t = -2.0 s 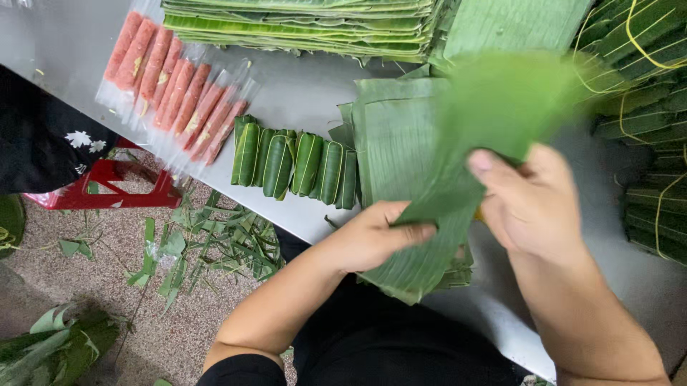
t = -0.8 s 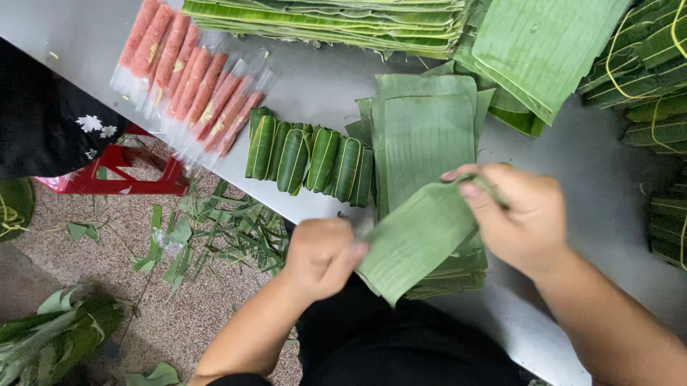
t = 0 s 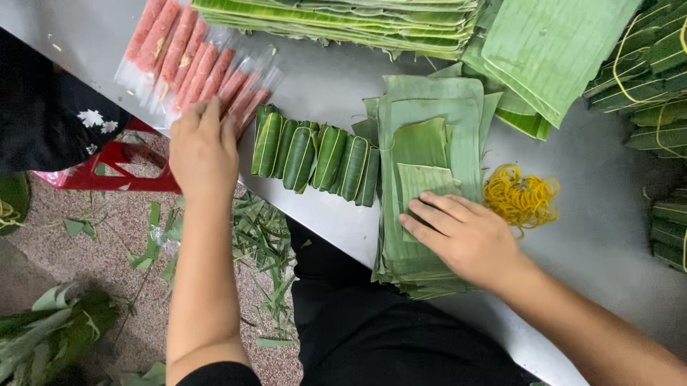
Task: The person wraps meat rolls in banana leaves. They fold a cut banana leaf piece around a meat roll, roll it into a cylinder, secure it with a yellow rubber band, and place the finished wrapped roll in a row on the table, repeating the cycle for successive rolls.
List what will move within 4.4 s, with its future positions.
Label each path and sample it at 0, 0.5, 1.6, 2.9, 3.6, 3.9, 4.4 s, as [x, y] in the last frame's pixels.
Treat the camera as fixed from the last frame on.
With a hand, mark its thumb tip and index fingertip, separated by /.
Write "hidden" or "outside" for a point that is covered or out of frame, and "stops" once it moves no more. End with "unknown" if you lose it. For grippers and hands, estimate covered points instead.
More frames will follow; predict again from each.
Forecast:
folded banana leaf pieces: [423, 172] [424, 174] [422, 174] [418, 187] [421, 185] [428, 172] hidden
pink meat roll in plastic: [228, 93] [317, 162] [428, 208] hidden hidden hidden hidden
banana leaf wrapper: [432, 177] [432, 177] [432, 177] [432, 177] [435, 163] [438, 149] [431, 149]
left hand: [231, 118]/[216, 104] [329, 186]/[313, 143] [412, 234]/[418, 205] [414, 252]/[422, 232] [423, 216]/[419, 197] [420, 195]/[420, 177] [412, 173]/[417, 138]
right hand: [431, 236]/[406, 215] [416, 253]/[411, 205] [437, 234]/[437, 214] [445, 240]/[440, 205] [438, 217]/[440, 192] [439, 202]/[436, 178] [432, 170]/[435, 141]

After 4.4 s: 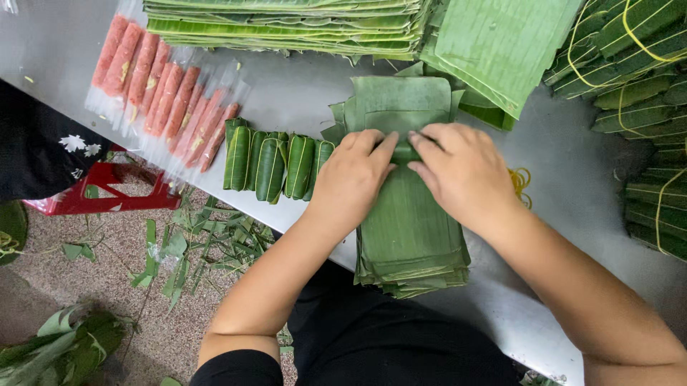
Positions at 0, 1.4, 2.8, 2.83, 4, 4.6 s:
banana leaf wrapper: [404, 148] [415, 214] [442, 273] [444, 271] [410, 208] [392, 220]
yellow rubber band: hidden hidden hidden hidden [413, 228] [411, 210]
left hand: [394, 171]/[395, 136] [427, 257]/[409, 179] [427, 305]/[448, 230] [428, 303]/[448, 230] [421, 256]/[398, 164] [416, 243]/[361, 174]
right hand: [413, 167]/[413, 138] [427, 252]/[424, 199] [455, 240]/[443, 232] [461, 237]/[447, 229] [441, 280]/[439, 276] [528, 237]/[453, 210]

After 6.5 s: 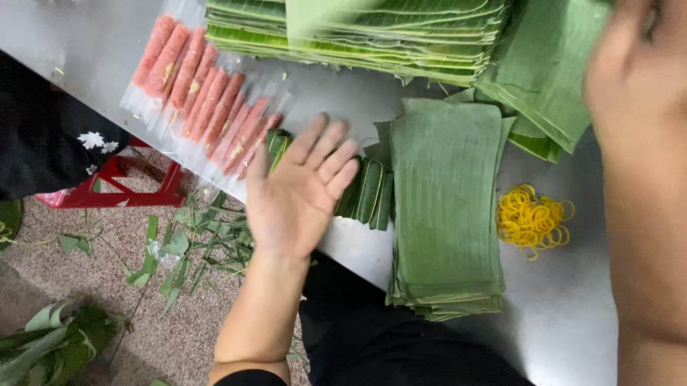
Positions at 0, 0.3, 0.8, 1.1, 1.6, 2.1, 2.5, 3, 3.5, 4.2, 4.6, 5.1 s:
large banana leaf sheet: [343, 13] [432, 68] [542, 93] [449, 108] [559, 66] [478, 35] stops
torn banana leaf strips: hidden hidden hidden hidden [182, 114] [438, 192] [433, 255] [435, 205] [439, 192] [433, 197] [432, 195] [437, 183]
pink meat roll in plastic: [223, 107] [223, 107] [223, 107] [223, 107] [223, 107] [223, 107] [223, 107] [223, 107] [227, 96] [435, 232] [435, 229] hidden
left hand: [260, 153]/[318, 128] [348, 118]/[356, 93] [298, 142]/[299, 121] [342, 143]/[372, 123] [254, 138]/[234, 117] [425, 220]/[444, 208] [433, 223]/[448, 223] [359, 217]/[359, 183] [226, 102]/[212, 96] [393, 222]/[397, 221] [406, 229]/[394, 233] [409, 226]/[425, 208]
right hand: [597, 5]/[591, 6] [567, 114]/[535, 115] [534, 126]/[522, 109] [449, 175]/[440, 171] [578, 85]/[552, 119] [446, 178]/[438, 156] [444, 296]/[443, 237] [465, 209]/[463, 196] [434, 247]/[416, 224] [463, 238]/[460, 247] [452, 231]/[471, 236] [446, 229]/[440, 214]

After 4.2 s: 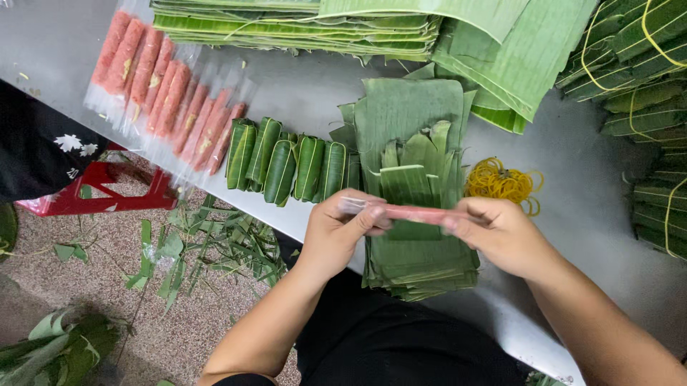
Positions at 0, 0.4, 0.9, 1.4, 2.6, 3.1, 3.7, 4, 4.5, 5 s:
torn banana leaf strips: [413, 180] [412, 179] [416, 166] [415, 166] [417, 186] [414, 191] hidden hidden hidden hidden
banana leaf wrapper: [414, 166] [414, 166] [414, 166] [414, 166] [414, 166] [424, 158] [424, 146] [419, 119] [422, 208] [429, 222]
left hand: [375, 208]/[379, 207] [388, 214]/[376, 219] [391, 211]/[405, 191] [396, 203]/[401, 181] [395, 217]/[407, 198] [400, 210]/[402, 192] [394, 182]/[403, 160] [397, 143]/[401, 102] [418, 224]/[424, 187] [420, 241]/[420, 172]
right hand: [448, 220]/[446, 230] [434, 213]/[453, 217] [428, 212]/[422, 197] [427, 203]/[422, 187] [421, 230]/[418, 202] [425, 217]/[421, 195] [429, 179]/[425, 151] [423, 151]/[423, 114] [435, 203]/[414, 172] [423, 267]/[427, 201]

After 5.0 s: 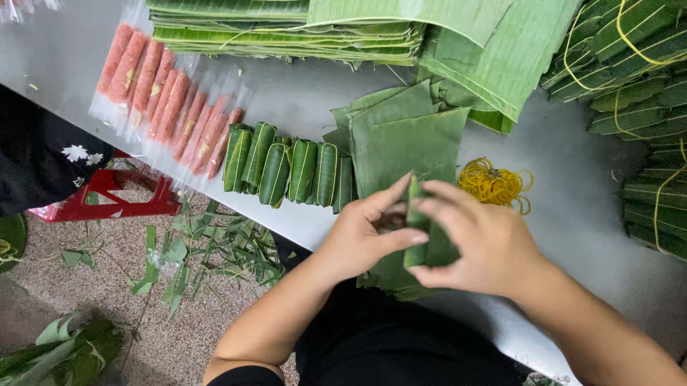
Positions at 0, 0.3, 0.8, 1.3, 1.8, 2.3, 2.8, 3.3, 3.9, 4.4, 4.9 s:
banana leaf wrapper: [416, 220] [426, 226] [443, 257] [436, 238] [448, 266] [432, 261] [417, 242] [406, 219] [407, 257] [416, 239] [298, 189]
yellow rubber band: hidden hidden hidden hidden hidden hidden [443, 232] [414, 239] [432, 219] [433, 254] [302, 186]
left hand: [417, 243]/[416, 174] [415, 267]/[411, 186] [415, 255]/[438, 220] [431, 295]/[431, 207] [437, 300]/[451, 225] [431, 310]/[427, 213] [397, 295]/[431, 202] [409, 271]/[395, 173] [424, 278]/[384, 235] [422, 283]/[415, 185] [314, 221]/[284, 153]
right hand: [420, 269]/[423, 203] [427, 265]/[419, 212] [422, 263]/[422, 247] [456, 248]/[451, 201] [465, 238]/[452, 232] [503, 199]/[512, 182] [453, 239]/[453, 236] [424, 282]/[425, 275] [438, 228]/[423, 185] [430, 254]/[414, 209] [466, 82]/[496, 36]

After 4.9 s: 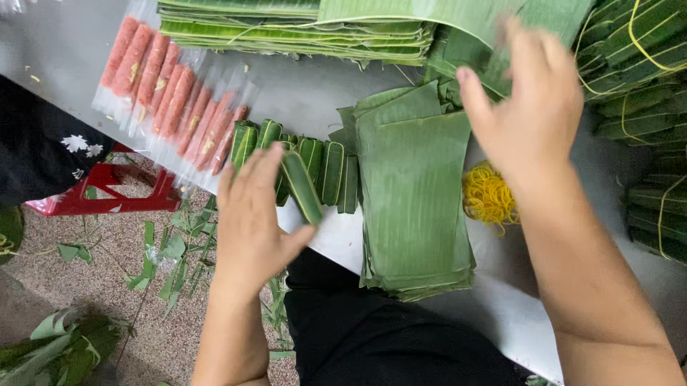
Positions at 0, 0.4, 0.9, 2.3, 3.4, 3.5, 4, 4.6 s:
large banana leaf sheet: [424, 13] [466, 44] [424, 110] [437, 145] [108, 202] [97, 216] [409, 229] [414, 267]
banana leaf wrapper: [302, 188] [282, 164] stops
yellow rubber band: [306, 184] [294, 177] [276, 166] stops
left hand: [316, 219]/[288, 151] [332, 195]/[308, 136] [388, 177]/[395, 155] [432, 203]/[438, 191] [95, 168]/[76, 146] [56, 203]/[67, 183] [374, 229]/[392, 222] [413, 277]/[419, 261]
right hand: [472, 84]/[504, 38] [524, 77]/[500, 55] [509, 169]/[511, 151] [460, 212]/[463, 192] [681, 152]/[648, 164] [630, 160]/[604, 161] [441, 234]/[422, 193] [414, 241]/[444, 245]

